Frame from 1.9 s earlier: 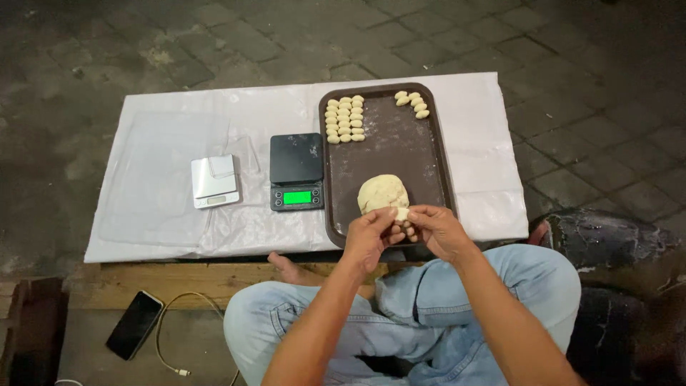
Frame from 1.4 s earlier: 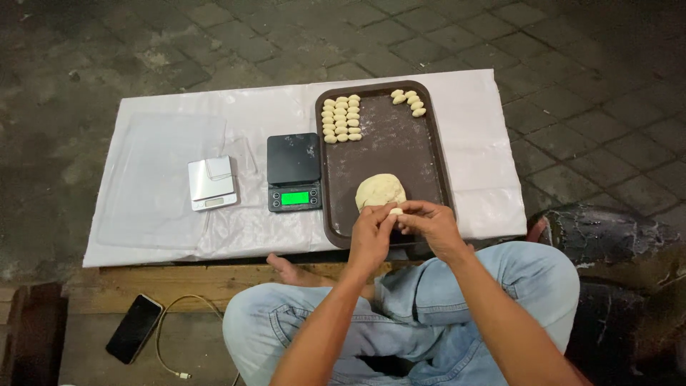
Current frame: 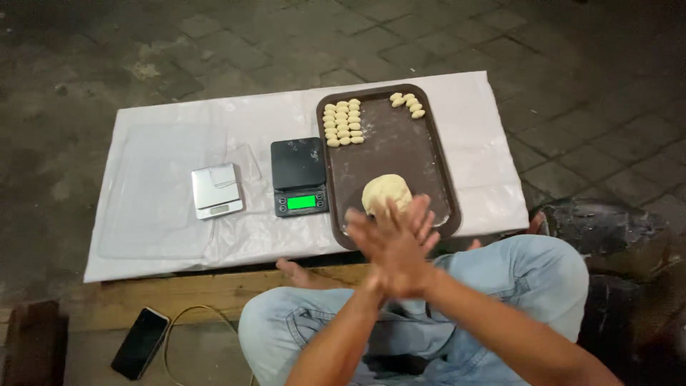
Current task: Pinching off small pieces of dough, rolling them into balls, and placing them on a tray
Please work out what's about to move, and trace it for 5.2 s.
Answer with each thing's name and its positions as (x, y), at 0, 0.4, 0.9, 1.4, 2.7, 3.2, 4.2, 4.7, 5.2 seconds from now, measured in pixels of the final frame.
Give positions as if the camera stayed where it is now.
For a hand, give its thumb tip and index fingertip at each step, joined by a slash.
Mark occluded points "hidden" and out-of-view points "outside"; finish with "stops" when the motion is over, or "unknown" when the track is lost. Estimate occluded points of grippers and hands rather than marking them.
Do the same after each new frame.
left hand: (389, 223)/(403, 224) (412, 230)/(419, 227) (384, 204)/(402, 205) (389, 230)/(415, 200) (415, 302)/(419, 292) (421, 301)/(439, 283) (429, 315)/(420, 293) (415, 300)/(419, 289) (408, 259)/(410, 239)
right hand: (378, 270)/(374, 227) (393, 226)/(416, 198) (384, 250)/(384, 202) (385, 285)/(374, 236) (405, 345)/(385, 280) (450, 353)/(439, 276) (434, 366)/(422, 287) (453, 299)/(442, 258) (442, 279)/(410, 214)

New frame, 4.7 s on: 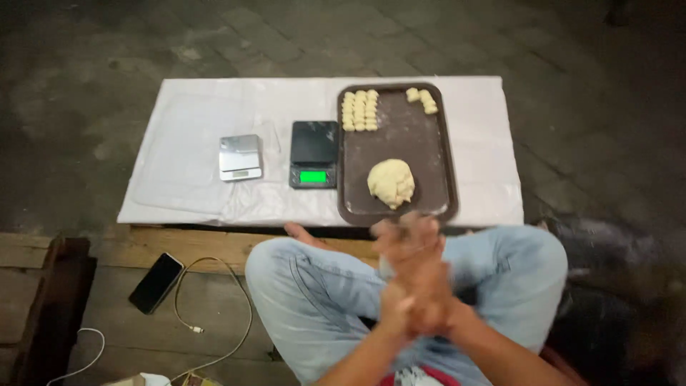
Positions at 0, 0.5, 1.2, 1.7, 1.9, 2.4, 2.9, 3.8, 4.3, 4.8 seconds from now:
small dough piece: hidden hidden (383, 186) (378, 184) (376, 183) (376, 165) (365, 163) (390, 104) stops
left hand: (405, 265)/(411, 262) (405, 233)/(409, 218) (359, 153)/(390, 139) (368, 163)/(391, 157) (352, 156)/(377, 138) (343, 153)/(366, 138) (342, 151)/(351, 139) (333, 146)/(342, 140) (360, 164)/(384, 161) (262, 368)/(314, 357)
right hand: (435, 260)/(429, 221) (424, 231)/(406, 181) (408, 144)/(406, 111) (379, 144)/(381, 117) (403, 135)/(392, 113) (373, 172)/(376, 162) (367, 168)/(368, 157) (392, 107)/(391, 100) (427, 125)/(427, 114) (596, 204)/(594, 206)

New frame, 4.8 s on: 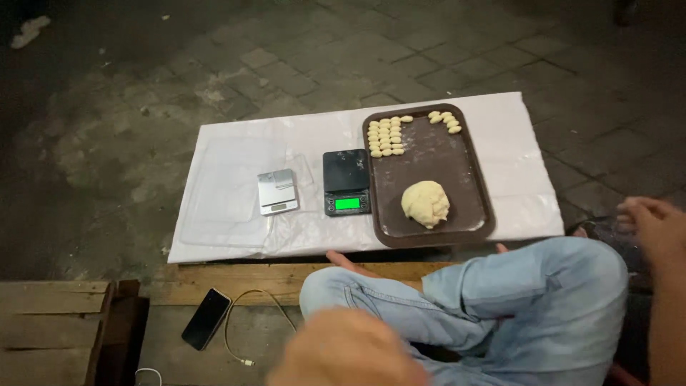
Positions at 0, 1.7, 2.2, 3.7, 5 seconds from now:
left hand: outside (290, 262)/(288, 244) (385, 277)/(378, 258) (426, 255)/(427, 239) (423, 257)/(416, 249)
right hand: (625, 200)/(623, 202) outside (562, 280)/(627, 252) (498, 195)/(494, 171) (416, 212)/(430, 187)

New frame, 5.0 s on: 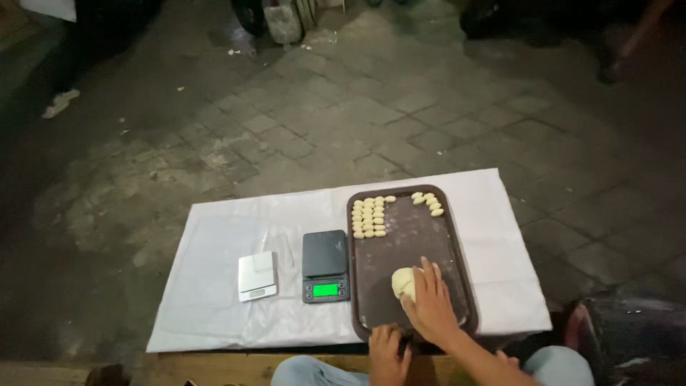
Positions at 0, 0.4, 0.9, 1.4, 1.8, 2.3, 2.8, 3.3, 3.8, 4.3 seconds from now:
large dough lump: (407, 285) (411, 266) (417, 294) (414, 280) (409, 294) (419, 294) (411, 295) (415, 304) stops
small dough piece: hidden hidden hidden hidden hidden (433, 309) (427, 306) (332, 259) stops
left hand: (410, 354)/(402, 345) (417, 344)/(409, 335) (415, 344)/(406, 338) (416, 342)/(404, 342) (406, 326)/(392, 304) (416, 314)/(426, 288) (430, 323)/(416, 299) (336, 264)/(333, 263) (372, 306)/(363, 288) (426, 318)/(430, 298)
right hand: (401, 306)/(415, 277) (401, 260)/(417, 250) (410, 308)/(428, 279) (404, 276)/(412, 254) (413, 302)/(421, 279) (431, 303)/(436, 297) (434, 301)/(429, 293) (428, 347)/(425, 335) (428, 351)/(429, 336) (435, 310)/(438, 301)

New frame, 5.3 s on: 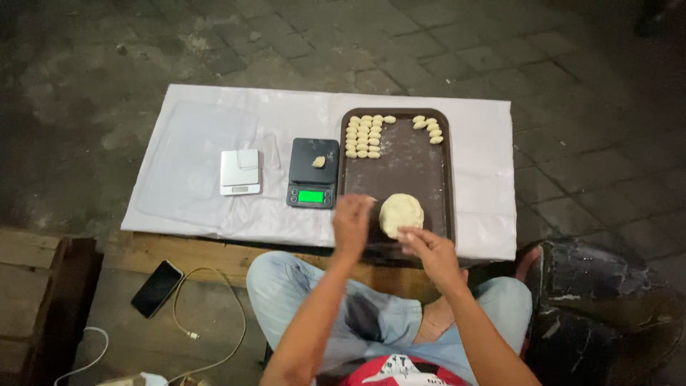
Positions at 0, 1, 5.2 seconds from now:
small dough piece: (318, 162) (399, 251) hidden
left hand: (368, 202)/(367, 201) (395, 253)/(394, 249) (388, 263)/(406, 236)
right hand: (408, 236)/(403, 229) (392, 261)/(396, 245) (402, 241)/(414, 213)

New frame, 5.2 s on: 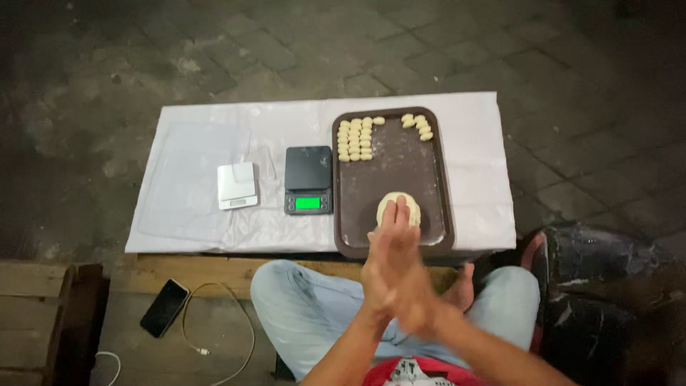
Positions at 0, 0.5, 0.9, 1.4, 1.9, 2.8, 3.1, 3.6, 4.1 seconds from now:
small dough piece: hidden hidden hidden hidden (380, 246) (400, 155) (381, 122) stops
left hand: (381, 254)/(397, 226) (391, 250)/(408, 240) (376, 245)/(398, 238) (366, 243)/(396, 220) (351, 211)/(375, 186) (369, 245)/(372, 236) (376, 244)/(378, 241) (370, 241)/(371, 237) (380, 237)/(373, 220)
right hand: (392, 232)/(400, 202) (405, 257)/(408, 204) (396, 259)/(384, 217) (404, 243)/(392, 194) (391, 234)/(394, 203) (399, 164)/(401, 155) (383, 126)/(384, 117) (378, 125)/(380, 115) (395, 184)/(399, 172)

